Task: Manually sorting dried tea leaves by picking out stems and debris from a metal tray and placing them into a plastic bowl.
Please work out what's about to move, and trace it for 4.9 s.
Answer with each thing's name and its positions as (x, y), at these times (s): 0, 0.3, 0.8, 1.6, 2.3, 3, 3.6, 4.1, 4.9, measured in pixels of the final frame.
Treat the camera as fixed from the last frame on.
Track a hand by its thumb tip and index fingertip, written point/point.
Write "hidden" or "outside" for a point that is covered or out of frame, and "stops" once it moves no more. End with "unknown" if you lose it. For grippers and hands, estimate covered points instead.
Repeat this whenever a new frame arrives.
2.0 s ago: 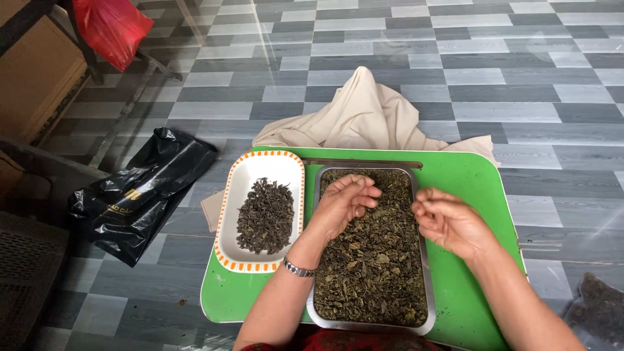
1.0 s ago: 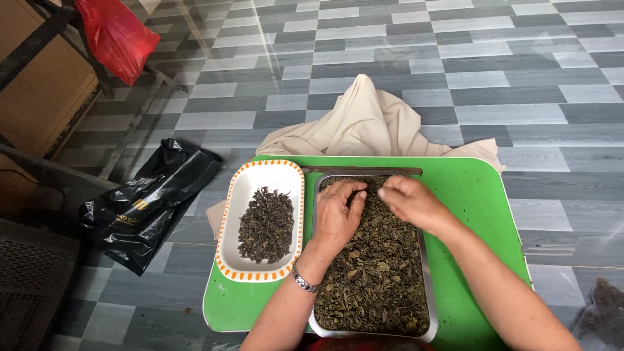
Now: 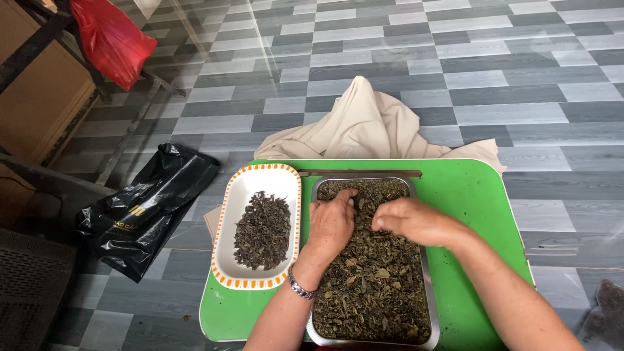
left hand: (349, 203)/(358, 196) (350, 200)/(359, 195) (358, 202)/(368, 197) (362, 205)/(372, 201) (372, 215)/(370, 211) (370, 221)/(368, 217) (368, 207)/(367, 207) (367, 202)/(367, 205) (358, 195)/(363, 196)
right hand: (380, 220)/(369, 223) (388, 212)/(382, 213) (377, 214)/(370, 214) (383, 197)/(379, 203) (379, 197)/(379, 204) (381, 218)/(382, 225) (380, 197)/(376, 201) (380, 186)/(378, 196) (384, 185)/(382, 194)

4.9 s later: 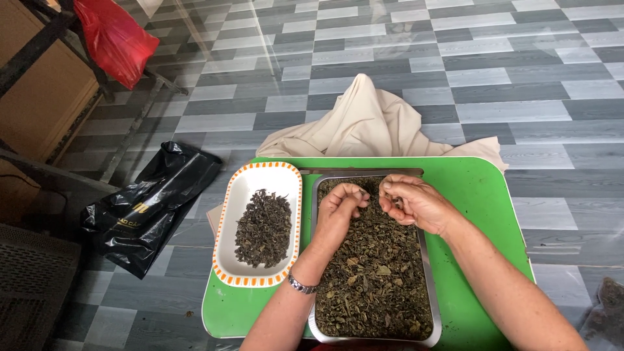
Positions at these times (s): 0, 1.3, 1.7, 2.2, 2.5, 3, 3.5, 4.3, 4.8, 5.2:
left hand: (358, 194)/(363, 195) (359, 195)/(360, 191) (357, 193)/(359, 188) (374, 225)/(372, 218) (370, 226)/(371, 225) (370, 209)/(367, 215) (367, 200)/(369, 202) (364, 198)/(367, 192) (345, 191)/(355, 183) (347, 193)/(356, 185)
right hand: (384, 184)/(382, 192) (380, 200)/(375, 197) (382, 190)/(382, 195) (380, 187)/(383, 192) (379, 188)/(383, 193) (382, 194)/(387, 188) (397, 208)/(393, 213) (393, 193)/(391, 198) (394, 186)/(386, 192) (383, 220)/(389, 217)

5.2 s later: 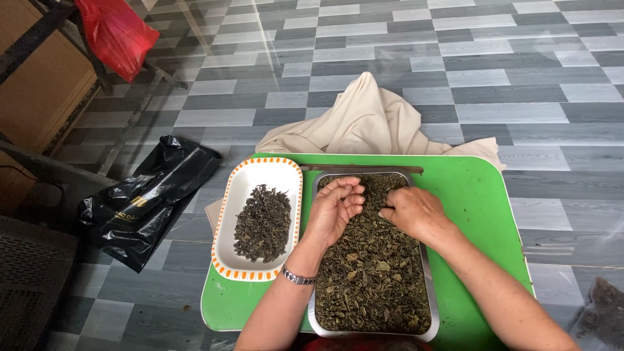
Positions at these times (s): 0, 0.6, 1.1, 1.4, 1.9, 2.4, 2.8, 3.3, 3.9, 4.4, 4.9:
left hand: (349, 189)/(358, 181) (350, 189)/(358, 182) (351, 188)/(359, 181) (351, 187)/(359, 180) (352, 187)/(359, 180) (352, 188)/(359, 181) (352, 188)/(359, 181) (353, 188)/(360, 181) (352, 188)/(359, 181) (355, 187)/(362, 182) (340, 178)/(346, 170)
right hand: (384, 216)/(391, 214) (385, 199)/(382, 200) (392, 182)/(387, 183) (389, 202)/(384, 204) (411, 225)/(401, 218) (403, 227)/(399, 224) (386, 207)/(383, 207) (386, 201)/(382, 201) (386, 196)/(380, 204) (384, 198)/(379, 206) (369, 187)/(366, 198)

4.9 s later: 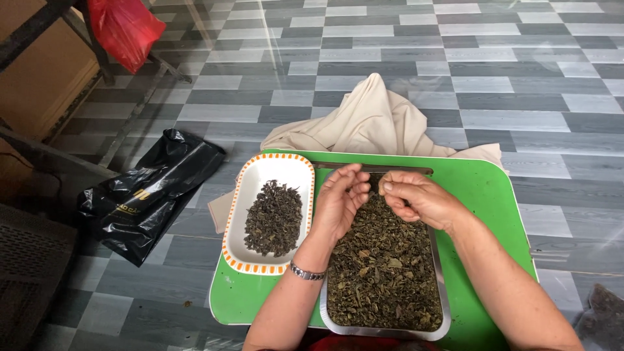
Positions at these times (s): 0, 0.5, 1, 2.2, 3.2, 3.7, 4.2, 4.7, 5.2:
left hand: (353, 174)/(360, 166) (259, 178)/(267, 166) (310, 184)/(299, 162) (395, 226)/(395, 203) (382, 212)/(380, 215) (371, 198)/(377, 199) (377, 205)/(381, 204) stops
right hand: (384, 183)/(380, 194) (306, 174)/(304, 184) (354, 177)/(352, 162) (418, 181)/(418, 172) (418, 180)/(418, 171) (419, 181)/(419, 173) (414, 192)/(411, 190) (417, 191)/(407, 191) (409, 201)/(404, 198)

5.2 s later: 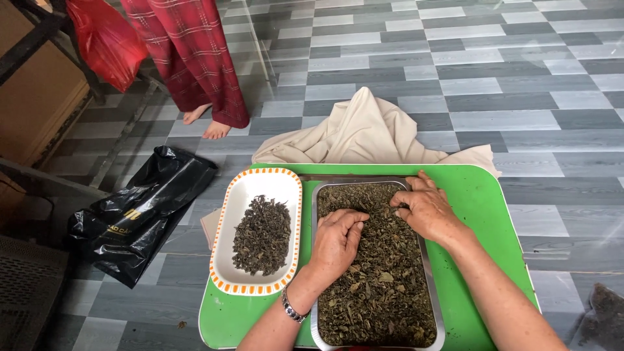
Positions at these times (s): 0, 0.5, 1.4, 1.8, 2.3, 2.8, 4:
left hand: (361, 223)/(370, 218) (362, 223)/(369, 218) (360, 225)/(367, 220) (362, 226)/(369, 222) (363, 226)/(369, 222) (343, 212)/(355, 204) (374, 208)/(374, 205)
right hand: (399, 213)/(393, 209) (391, 206)/(389, 204) (352, 191)/(346, 186) (349, 191)/(349, 187) (354, 199)/(356, 199) (374, 188)/(376, 188) (387, 192)/(386, 185)

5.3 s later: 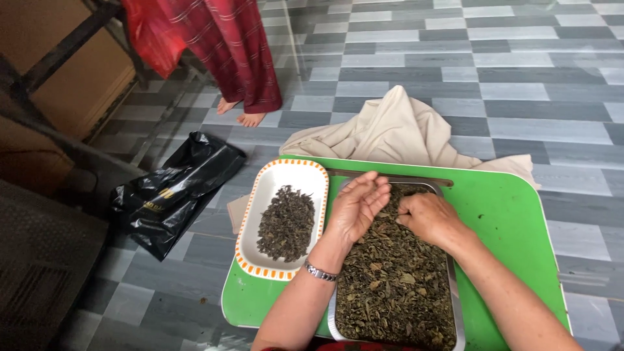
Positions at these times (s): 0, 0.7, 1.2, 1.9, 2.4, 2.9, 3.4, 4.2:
left hand: (372, 182)/(376, 174) (378, 185)/(382, 177) (392, 196)/(396, 191) (387, 212)/(383, 209) (389, 213)/(385, 211) (387, 211)/(385, 211) (386, 214)/(386, 211) (385, 213)/(386, 205)
right hand: (398, 223)/(399, 223) (400, 200)/(404, 206) (411, 194)/(404, 193) (396, 221)/(396, 216) (399, 221)/(402, 227) (404, 209)/(404, 214) (408, 200)/(401, 206) (406, 221)/(404, 222)

